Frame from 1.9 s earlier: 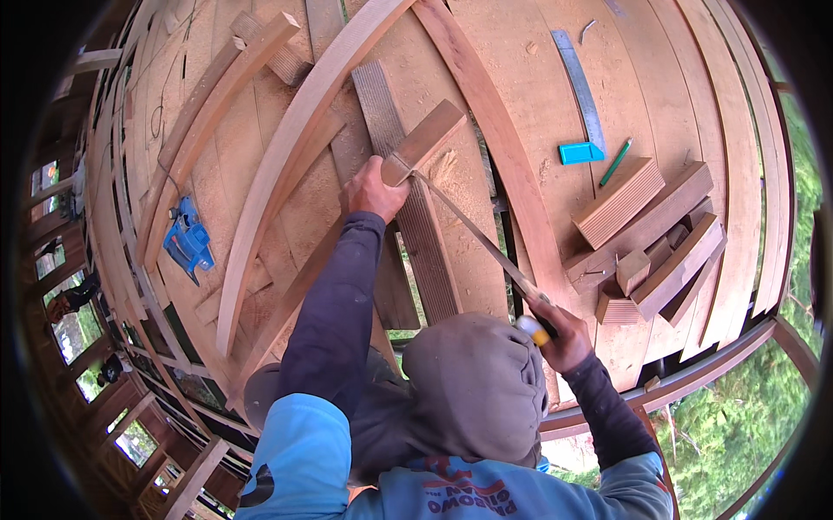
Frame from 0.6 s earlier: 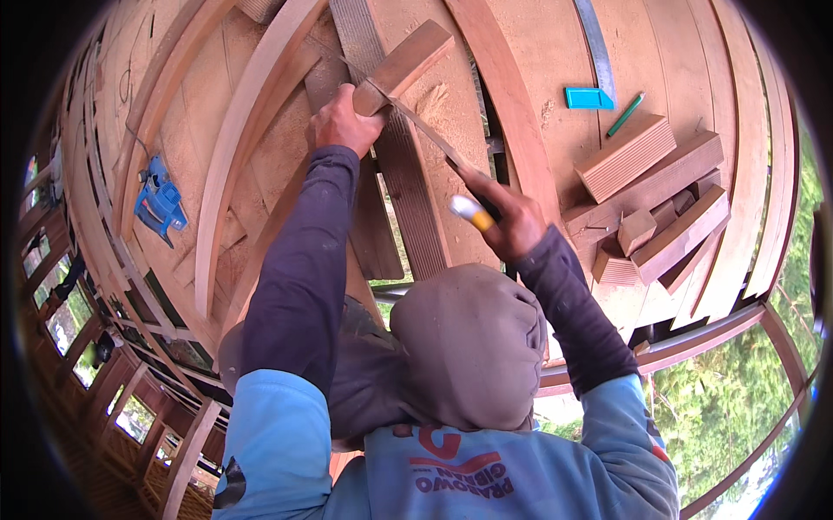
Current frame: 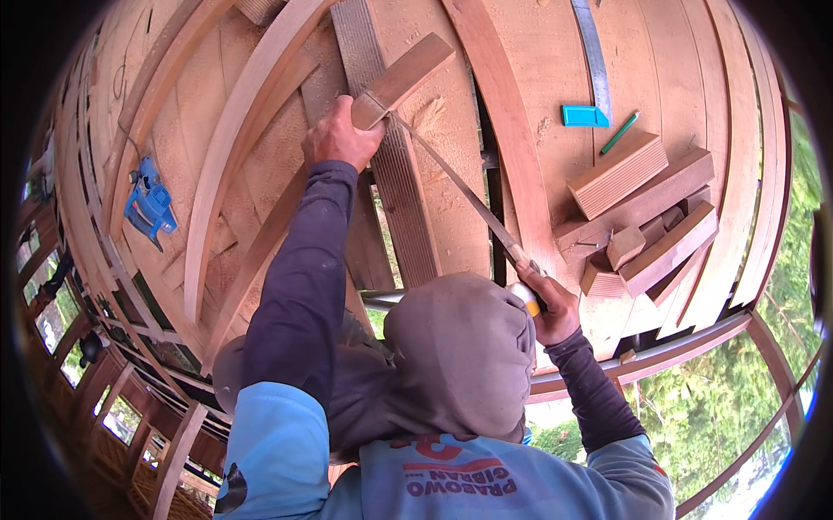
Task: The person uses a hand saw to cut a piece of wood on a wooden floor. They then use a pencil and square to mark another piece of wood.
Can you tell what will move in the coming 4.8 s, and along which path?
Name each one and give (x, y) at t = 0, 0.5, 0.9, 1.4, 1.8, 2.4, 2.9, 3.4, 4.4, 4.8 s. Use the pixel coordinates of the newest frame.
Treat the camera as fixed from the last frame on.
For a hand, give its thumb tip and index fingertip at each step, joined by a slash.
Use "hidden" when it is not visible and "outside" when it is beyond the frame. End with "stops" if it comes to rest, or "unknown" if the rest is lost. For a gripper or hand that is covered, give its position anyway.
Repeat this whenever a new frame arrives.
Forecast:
hand saw: (474, 201) (471, 197) (472, 200) (469, 198) (453, 178) (464, 185) (458, 181) (436, 151) (407, 118) (453, 172)
right hand: (506, 284)/(512, 255) (499, 269)/(503, 239) (501, 279)/(507, 249) (501, 284)/(507, 255) (489, 265)/(492, 234) (496, 268)/(500, 236) (493, 257)/(496, 226) (487, 243)/(489, 209) (461, 204)/(455, 172) (493, 257)/(492, 225)

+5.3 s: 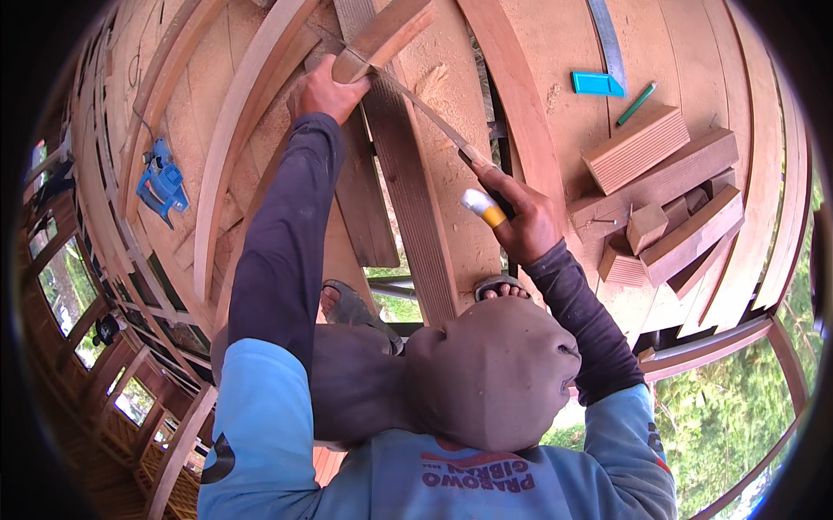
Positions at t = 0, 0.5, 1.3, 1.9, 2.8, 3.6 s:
hand saw: (427, 112) (471, 168) (418, 98) (456, 141) (402, 85) (385, 72)
long wooden beam: (267, 175) (268, 206) (258, 217) (256, 224) (246, 206) (307, 133)
left hand: (367, 75)/(336, 59) (390, 99)/(361, 89) (390, 86)/(361, 80) (387, 88)/(360, 80) (377, 85)/(352, 78) (379, 85)/(352, 74)
right hand: (478, 202)/(480, 165) (520, 275)/(524, 234) (462, 165)/(454, 132) (491, 204)/(488, 171) (460, 185)/(455, 145) (448, 173)/(445, 134)

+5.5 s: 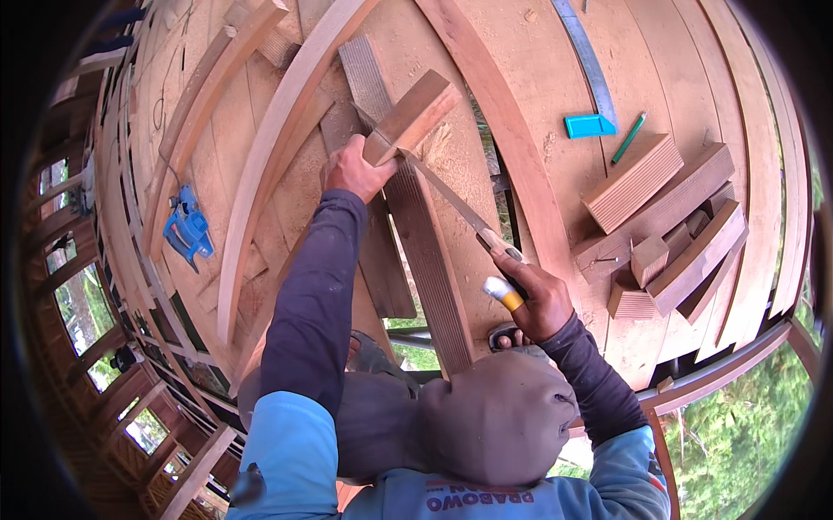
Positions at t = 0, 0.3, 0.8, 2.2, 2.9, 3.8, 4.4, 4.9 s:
hand saw: (452, 198) (443, 182) (408, 142) (398, 133) (471, 211) (445, 188) (437, 178) (439, 178)
long wooden beam: (297, 253) (285, 248) (303, 241) (288, 236) (303, 220) (336, 192) (337, 200) (273, 285)
left hand: (393, 158)/(366, 146) (392, 155)/(357, 135) (404, 158)/(372, 143) (395, 146)/(360, 124) (379, 147)/(337, 119) (384, 148)/(350, 123) (391, 155)/(356, 132) (403, 151)/(367, 127)
right hand: (495, 287)/(496, 251) (493, 267)/(493, 238) (469, 229)/(463, 197) (453, 208)/(445, 178) (514, 303)/(517, 268) (478, 261)/(480, 226) (479, 254)/(480, 222) (501, 275)/(509, 243)

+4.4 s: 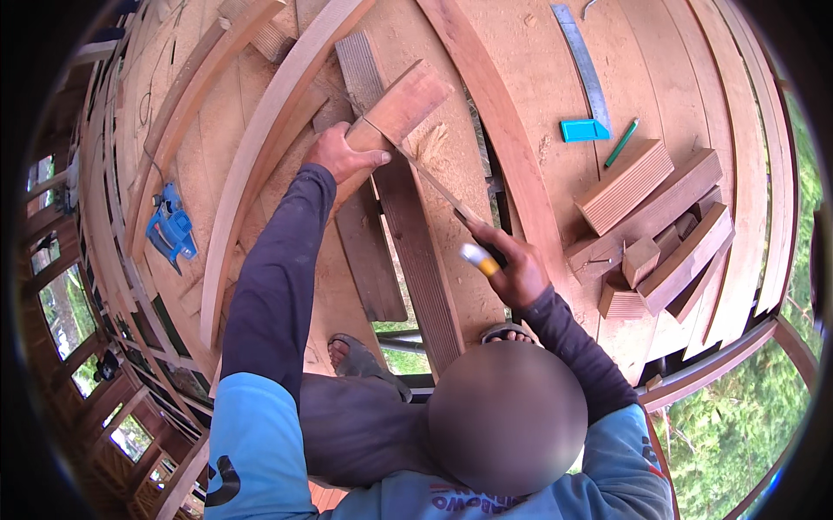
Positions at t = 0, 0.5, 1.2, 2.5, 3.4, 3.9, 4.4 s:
hand saw: (433, 183) (434, 183) (509, 143) hidden hidden hidden (518, 118)
long wooden beam: (328, 205) (260, 294) (280, 310) (265, 311) stops
left hand: (384, 161)/(348, 136) (396, 157)/(359, 132) (418, 196)/(390, 161) (307, 256)/(302, 240) stops
right hand: (475, 260)/(476, 228) (497, 281)/(505, 249) (513, 228)/(514, 197) unknown

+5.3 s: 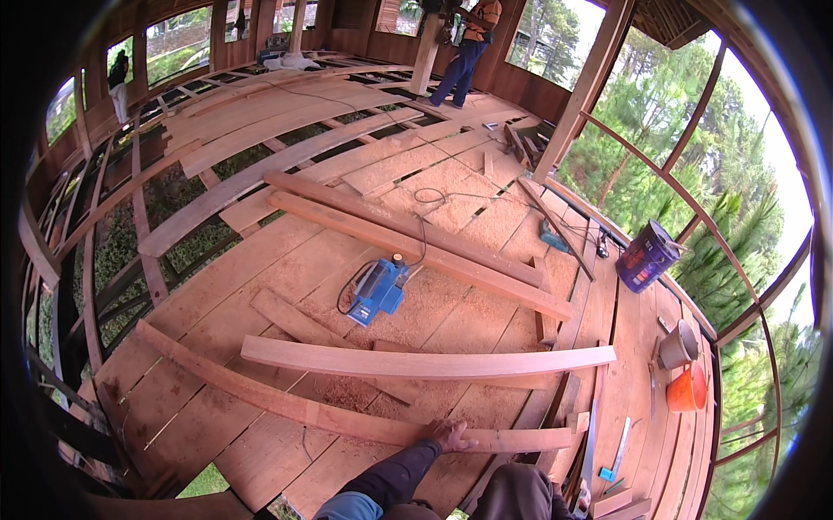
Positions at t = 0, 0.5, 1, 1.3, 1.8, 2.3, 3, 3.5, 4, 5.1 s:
long wooden beam: (344, 421) (343, 420) (344, 421) (342, 419) (341, 420) (339, 419) (343, 418) (342, 418) (341, 418) (393, 434)
right hand: (535, 475)/(539, 469) (534, 474)/(538, 469) (533, 476)/(537, 470) (531, 477)/(535, 472) (531, 473)/(535, 468) (532, 469)/(536, 464) (531, 464)/(534, 460) (532, 462)/(536, 457) (535, 463)/(539, 458) (602, 448)/(600, 440)

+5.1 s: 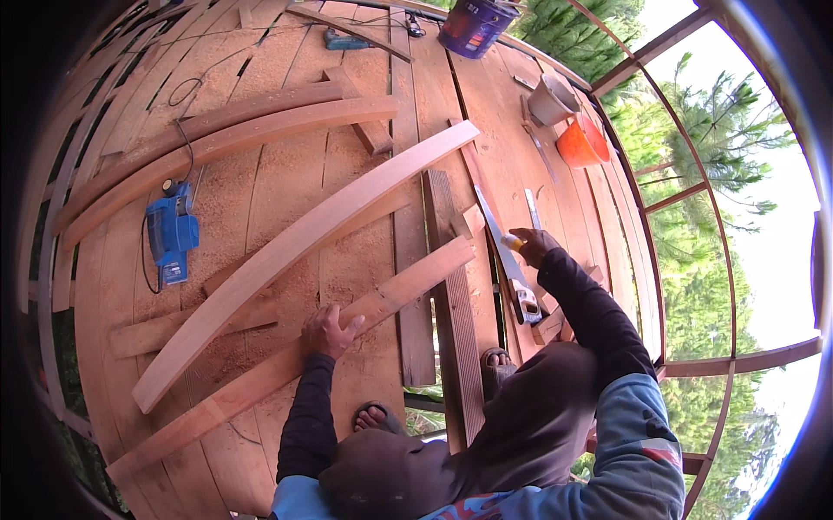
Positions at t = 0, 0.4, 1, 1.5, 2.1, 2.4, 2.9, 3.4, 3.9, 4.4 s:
long wooden beam: (289, 363) (294, 354) (343, 310) (296, 352) (268, 369) (252, 379) (256, 368) (260, 371) stops
short wooden offcut block: (467, 222) (467, 222) (496, 231) (580, 281) hidden hidden hidden hidden hidden hidden
left hand: (365, 318)/(343, 310) (357, 317)/(335, 311) (342, 316)/(319, 311) (354, 312)/(329, 306) (351, 327)/(320, 303) (352, 326)/(324, 301) (354, 322)/(326, 297) (352, 322)/(324, 297) stops
right hand: (520, 244)/(513, 235) (488, 212)/(484, 220) (494, 227)/(488, 220) (580, 273)/(570, 271) (438, 224)/(418, 215) (401, 293)/(370, 270) (404, 298)/(378, 275) (401, 295)/(379, 271) (402, 286)/(380, 270) (403, 295)/(380, 273)

